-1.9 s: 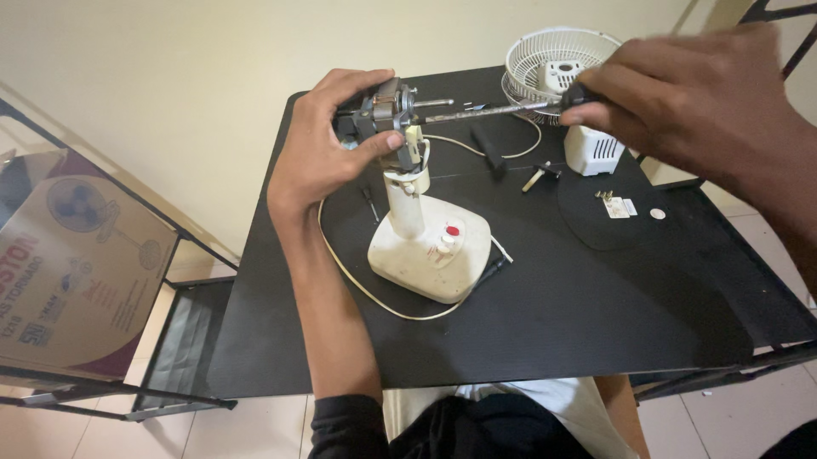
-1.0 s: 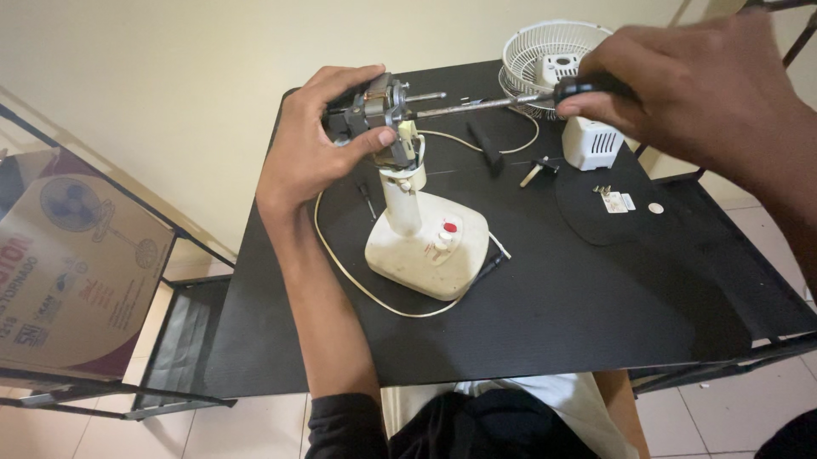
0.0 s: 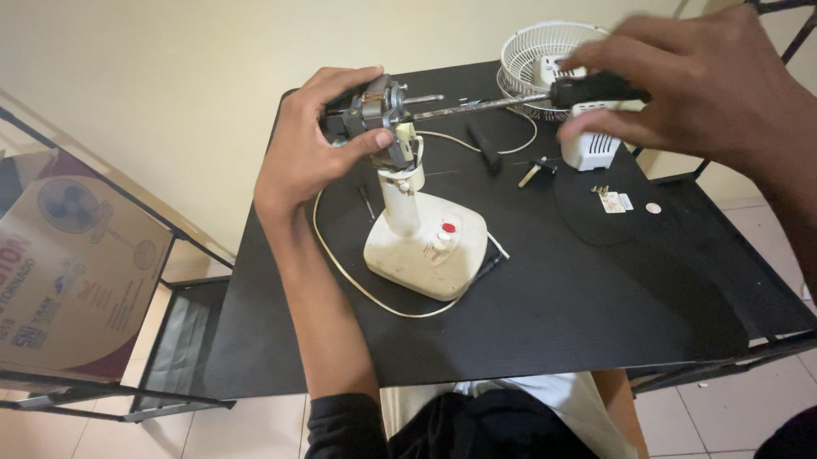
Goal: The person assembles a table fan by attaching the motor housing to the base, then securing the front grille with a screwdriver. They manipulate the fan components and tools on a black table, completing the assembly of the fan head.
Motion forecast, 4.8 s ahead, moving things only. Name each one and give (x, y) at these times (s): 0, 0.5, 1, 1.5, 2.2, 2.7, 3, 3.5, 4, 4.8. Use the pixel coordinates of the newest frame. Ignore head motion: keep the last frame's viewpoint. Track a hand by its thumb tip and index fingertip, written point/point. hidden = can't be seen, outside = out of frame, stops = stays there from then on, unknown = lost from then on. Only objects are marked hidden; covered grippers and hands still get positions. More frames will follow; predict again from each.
right hand: (586, 137)/(592, 68) (579, 116)/(585, 79) (568, 116)/(585, 68) (579, 105)/(595, 70) (567, 120)/(585, 66) (573, 123)/(591, 85) (574, 120)/(591, 69) (568, 147)/(580, 64) (568, 108)/(575, 63) (555, 138)/(569, 90)

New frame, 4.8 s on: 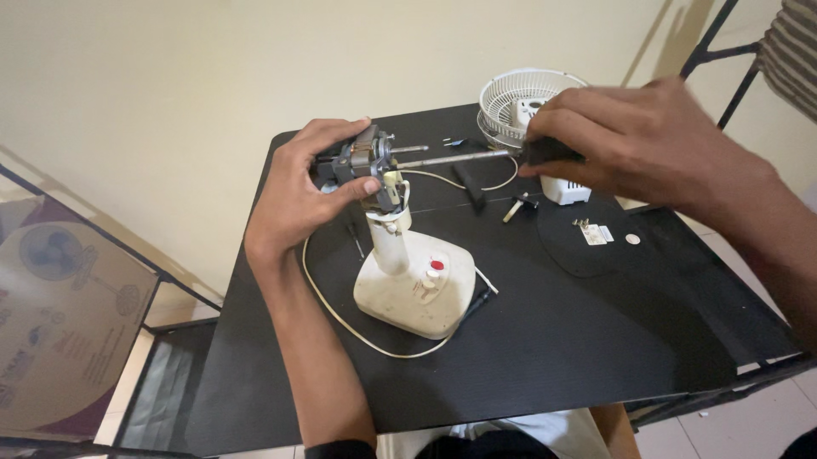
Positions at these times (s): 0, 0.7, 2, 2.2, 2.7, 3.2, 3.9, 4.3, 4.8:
screwdriver with black and red handle: (517, 152) (519, 149) (518, 142) (520, 141) (511, 150) (518, 130) (515, 150) (530, 125) (522, 129)
right hand: (534, 180)/(544, 137) (542, 176)/(552, 123) (542, 169)/(549, 107) (543, 170)/(549, 119) (535, 161)/(537, 133) (534, 151)/(545, 106) (531, 169)/(543, 143) (538, 143)/(554, 110) (532, 153)/(549, 122)

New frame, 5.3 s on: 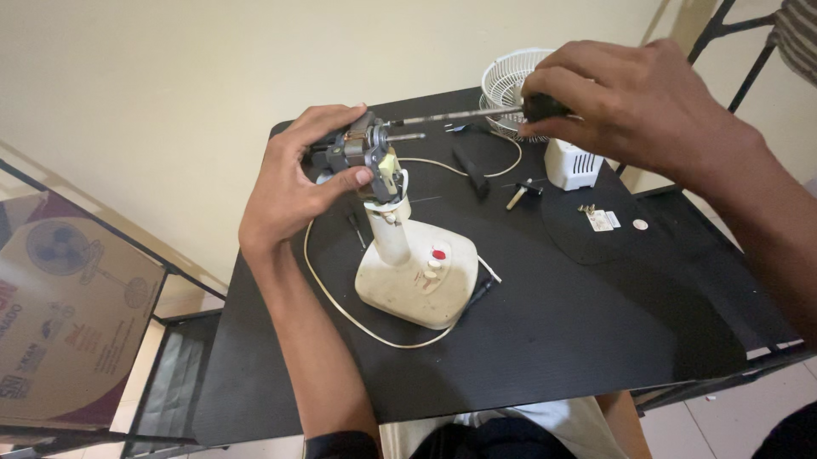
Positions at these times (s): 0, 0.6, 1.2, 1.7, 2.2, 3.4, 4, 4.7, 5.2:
screwdriver with black and red handle: (518, 108) (517, 111) (517, 103) (513, 98) (512, 102) stops
right hand: (534, 134)/(540, 90) (532, 150)/(535, 89) (536, 127)/(544, 74) (537, 110)/(555, 76) (532, 137)/(532, 72) (519, 147)/(520, 74) (519, 123)/(537, 75) (523, 121)/(526, 85) (529, 117)/(545, 79)

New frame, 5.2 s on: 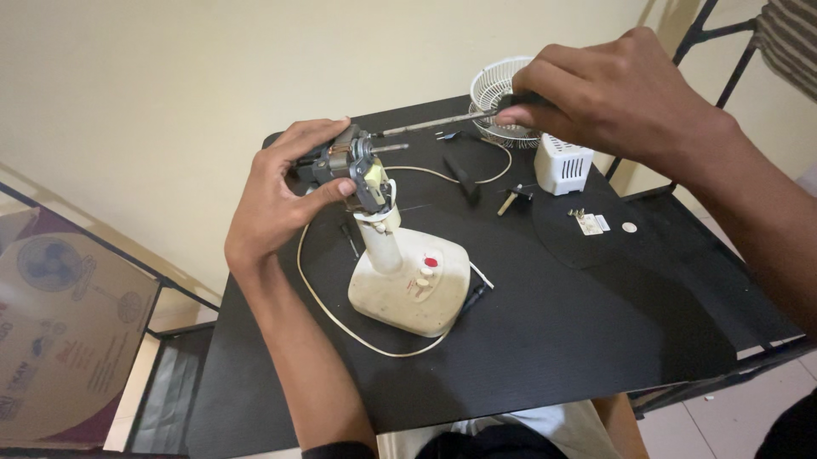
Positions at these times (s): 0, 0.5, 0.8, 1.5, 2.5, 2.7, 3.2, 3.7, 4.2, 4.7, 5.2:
screwdriver with black and red handle: (494, 112) (494, 117) (492, 117) (491, 117) (488, 118) (490, 116) (491, 128) (495, 130) (491, 127) (491, 132) (494, 121)
right hand: (517, 128)/(532, 92) (516, 157)/(508, 90) (517, 140)/(519, 98) (516, 138)/(526, 104) (508, 138)/(514, 96) (513, 145)/(530, 96) (514, 152)/(512, 96) (514, 146)/(516, 104) (504, 160)/(495, 100) (499, 153)/(502, 116) (524, 114)/(513, 94)

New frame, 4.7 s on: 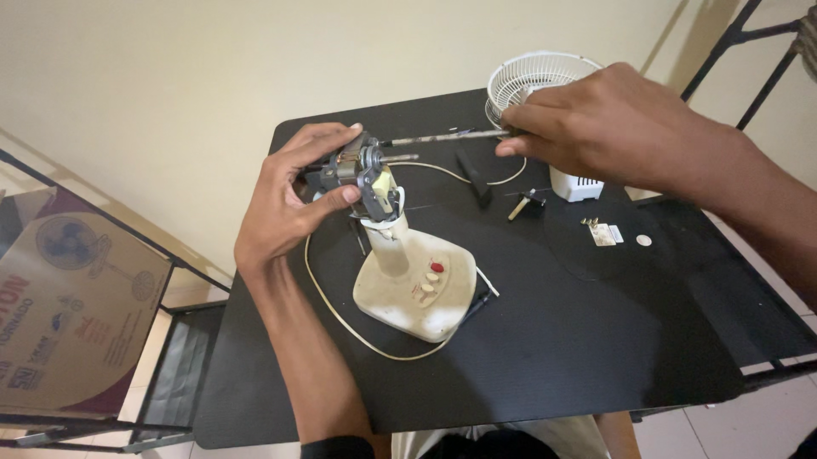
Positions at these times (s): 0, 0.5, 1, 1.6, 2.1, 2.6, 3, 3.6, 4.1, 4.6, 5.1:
screwdriver with black and red handle: (503, 133) (505, 121) (508, 109) (520, 176) (523, 259) (520, 260) (523, 265) (519, 252) stops
white fan base with motor and cord: (389, 247) (388, 248) (393, 244) (388, 247) (404, 258) (404, 255) (405, 245) (409, 207) (409, 186) stops
white plastic fan grille: (541, 89) (541, 89) (541, 89) (541, 89) (541, 89) (541, 89) (541, 89) (541, 89) (547, 67) (543, 48) (549, 71)
left hand: (365, 199)/(358, 134) (366, 204)/(361, 136) (368, 201)/(364, 133) (367, 197)/(360, 131) (385, 247)/(261, 188) (442, 265)/(377, 236) (415, 257)/(377, 219) (421, 222)/(394, 182) (418, 212)/(383, 174) (417, 211)/(386, 175) (413, 215)/(389, 195)
right hand: (511, 160)/(516, 121) (541, 125)/(530, 103) (526, 133)/(534, 89) (528, 200)/(545, 172) (519, 272)/(536, 252) (512, 276)/(527, 247) (519, 274)/(528, 252) (515, 230)/(529, 208) (543, 133)/(539, 117) (548, 129)/(546, 113) (626, 149)/(621, 128)

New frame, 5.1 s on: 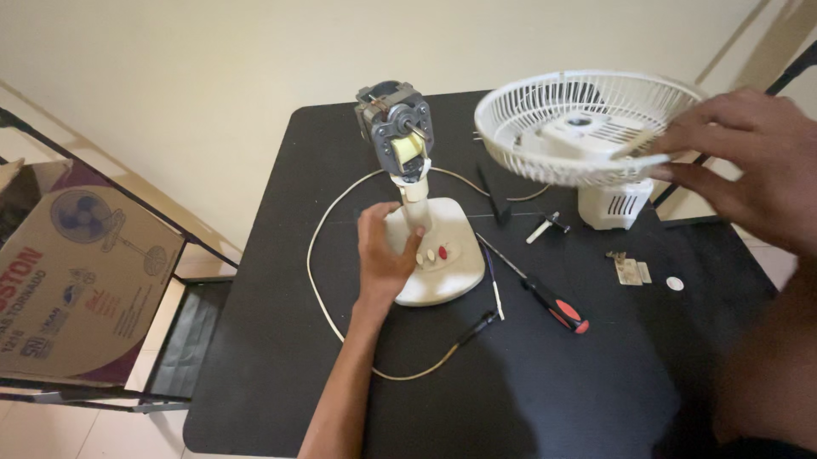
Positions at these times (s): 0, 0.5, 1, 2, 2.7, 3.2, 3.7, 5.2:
white plastic fan grille: (590, 131) (583, 226) (573, 269) (508, 225) (411, 224) (385, 143) (387, 115) (384, 115)
left hand: (419, 228)/(395, 206) (444, 261)/(465, 254) (449, 276)/(470, 254) (419, 273)/(430, 245) (387, 170)/(372, 124) (351, 216)/(287, 177) (322, 209)/(289, 164) (327, 197)/(270, 162)
right hand: (662, 182)/(659, 159) (710, 229)/(692, 227) (703, 236)/(684, 239) (590, 217)/(584, 152) (527, 245)/(523, 237) (482, 213)/(477, 217) (469, 193)/(466, 181) (460, 193)/(465, 145)

